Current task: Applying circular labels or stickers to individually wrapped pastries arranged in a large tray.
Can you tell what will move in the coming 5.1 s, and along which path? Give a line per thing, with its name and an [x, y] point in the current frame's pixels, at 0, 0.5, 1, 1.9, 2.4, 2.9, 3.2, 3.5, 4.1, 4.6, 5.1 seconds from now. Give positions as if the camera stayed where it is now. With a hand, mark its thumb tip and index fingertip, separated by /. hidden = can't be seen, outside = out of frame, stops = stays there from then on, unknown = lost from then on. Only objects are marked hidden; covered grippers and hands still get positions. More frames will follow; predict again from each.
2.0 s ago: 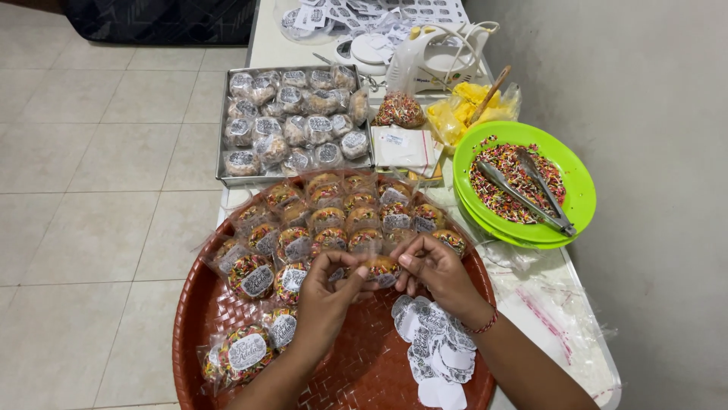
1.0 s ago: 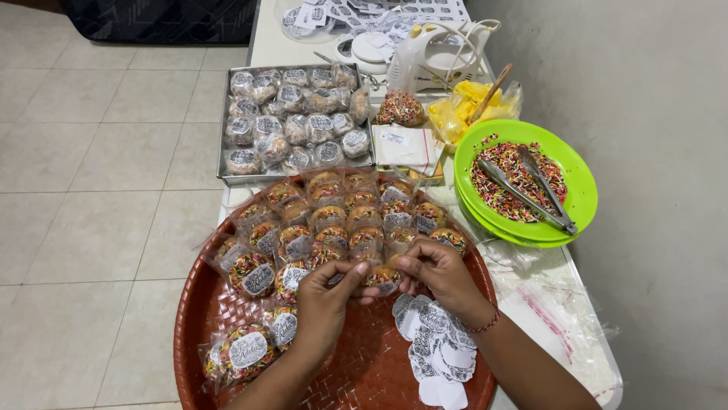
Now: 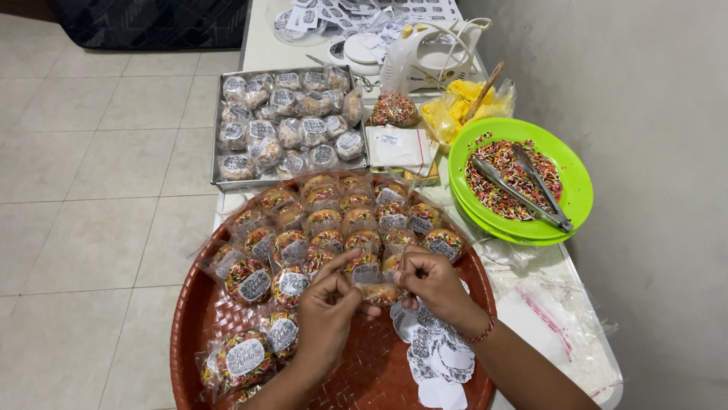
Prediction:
wrapped sprinkle pastry with label: [380, 293] [381, 292] [367, 281] [378, 277] [367, 278] [212, 291] [211, 313] [217, 321] [226, 312] stops
wrapped sprinkle pastry with label: [248, 281] [248, 281] [248, 281] [248, 281] [248, 281] [248, 281] [248, 281] [248, 281] [254, 282] [346, 290] [385, 267]
left hand: [362, 288]/[353, 307] [362, 287]/[360, 298] [338, 274]/[337, 283] [379, 291]/[367, 263] [365, 287]/[357, 282] [207, 303]/[192, 286] [208, 315]/[191, 311] [208, 319]/[194, 308] [231, 277]/[222, 279] [321, 278]/[322, 268] [376, 286]/[350, 240]
right hand: [393, 274]/[411, 287] [398, 278]/[414, 284] [392, 276]/[376, 267] [390, 283]/[388, 273] [386, 285]/[395, 279] [389, 275]/[402, 289] [389, 274]/[404, 291] [391, 275]/[408, 291] [390, 272]/[400, 289] [380, 300]/[373, 263] [385, 280]/[394, 239]

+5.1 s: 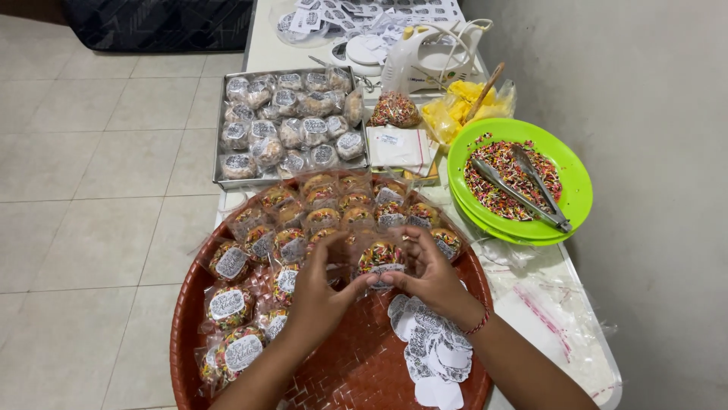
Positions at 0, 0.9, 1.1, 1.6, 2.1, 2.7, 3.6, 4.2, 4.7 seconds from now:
wrapped sprinkle pastry with label: [382, 263] [377, 272] [377, 272] [379, 266] [378, 270] [371, 275] [368, 280] [370, 290] [378, 306]
left hand: [374, 282]/[348, 237] [358, 269]/[359, 257] [358, 269]/[359, 270] [313, 247]/[267, 200] [363, 273]/[359, 256] [349, 261]/[349, 266] [343, 260]/[346, 261] [358, 272]/[358, 274] [379, 294]/[375, 298]
right hand: [383, 277]/[393, 236] [387, 278]/[382, 264] [387, 277]/[399, 277] [392, 271]/[392, 262] [387, 279]/[382, 252] [382, 284]/[379, 265] [382, 293]/[371, 263] [398, 271]/[384, 255] [382, 288]/[382, 288]

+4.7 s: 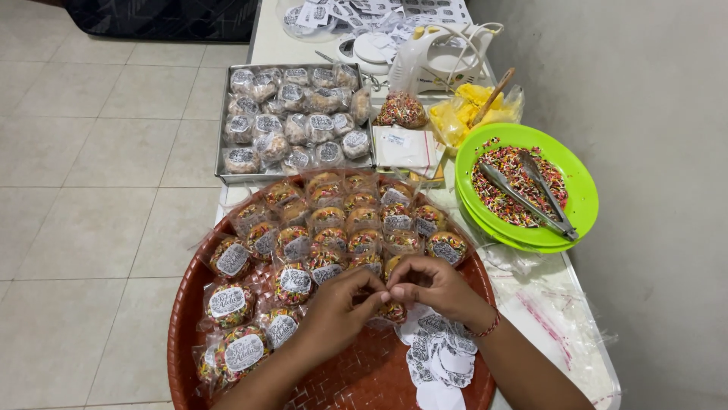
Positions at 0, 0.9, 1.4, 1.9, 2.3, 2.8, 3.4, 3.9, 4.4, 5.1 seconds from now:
wrapped sprinkle pastry with label: [389, 307] [389, 308] [359, 273] [333, 259] [339, 261] [338, 264] [336, 263] stops
thin clear adhesive backing strip: hidden hidden [427, 256] [452, 256] [480, 248] [491, 257] hidden hidden hidden hidden
left hand: [390, 295]/[385, 300] [391, 304]/[387, 304] [342, 256]/[343, 258] [310, 241]/[310, 246] [313, 245]/[314, 248] [313, 245]/[313, 248] [310, 245]/[311, 246] stops
right hand: [393, 289]/[392, 289] [401, 298]/[404, 301] [436, 254]/[438, 257] [467, 235]/[468, 239] [490, 249]/[492, 250] [499, 263]/[499, 264] [497, 263]/[500, 268] [502, 262]/[509, 263] [507, 254]/[508, 237] [500, 271]/[484, 255]

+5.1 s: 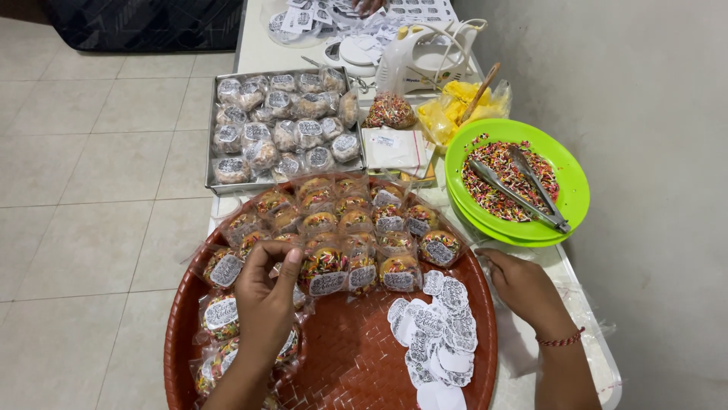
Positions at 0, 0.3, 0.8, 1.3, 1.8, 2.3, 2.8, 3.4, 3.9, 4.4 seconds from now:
right hand: [496, 268]/[480, 253] [489, 279]/[494, 274] [494, 263]/[485, 260] [502, 272]/[488, 259] [494, 281]/[488, 279] [492, 271]/[477, 258] [505, 256]/[494, 256] [498, 269]/[487, 267] [504, 276]/[482, 267] [514, 269]/[498, 257]

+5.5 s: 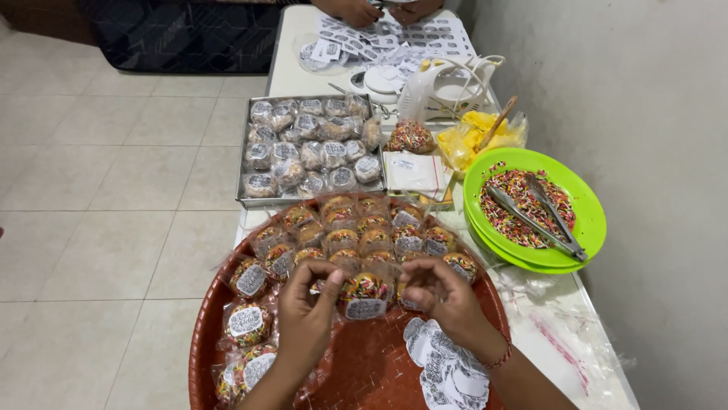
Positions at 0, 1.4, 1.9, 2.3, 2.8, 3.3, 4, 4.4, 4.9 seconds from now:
wrapped sprinkle pastry with label: [366, 295] [392, 301] [396, 300] [395, 293] [397, 294] [395, 302] [395, 310] [395, 307] [387, 300]
left hand: [339, 275]/[340, 277] [386, 302]/[380, 289] [389, 305]/[383, 287] [377, 292]/[380, 293] [392, 298]/[377, 299] [375, 292]/[370, 304] [374, 303]/[368, 316] [371, 296]/[367, 311] [357, 291]/[365, 297]
right hand: [410, 292]/[403, 271] [411, 296]/[396, 277] [410, 290]/[401, 282] [411, 286]/[401, 280] [413, 282]/[404, 281] [410, 286]/[416, 298] [409, 305]/[423, 311] [409, 297]/[389, 297] [393, 319]/[389, 287]

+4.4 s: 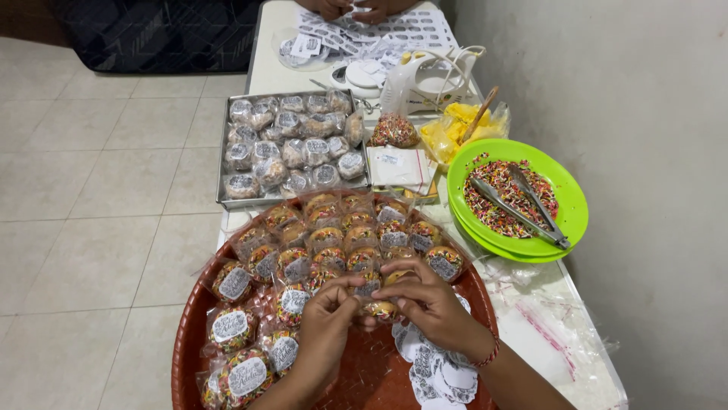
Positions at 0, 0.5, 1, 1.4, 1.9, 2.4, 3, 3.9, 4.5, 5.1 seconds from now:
wrapped sprinkle pastry with label: [381, 309] [374, 302] [383, 293] [391, 293] [390, 291] [353, 307] [220, 339] [206, 341] hidden hidden
left hand: [358, 298]/[354, 313] [344, 293]/[352, 300] [370, 297]/[349, 260] [376, 307]/[373, 278] [380, 301]/[362, 290] [348, 309]/[344, 285] [212, 323]/[198, 319] [277, 290]/[288, 269] [276, 290]/[256, 304] [271, 288]/[275, 302]
right hand: [396, 297]/[375, 298] [381, 321]/[375, 288] [390, 302]/[390, 282] [396, 299]/[390, 278] [400, 295]/[399, 284] [410, 298]/[402, 295] [404, 296]/[401, 298] [401, 299]/[401, 300] [400, 296]/[402, 296] [396, 295]/[399, 296]

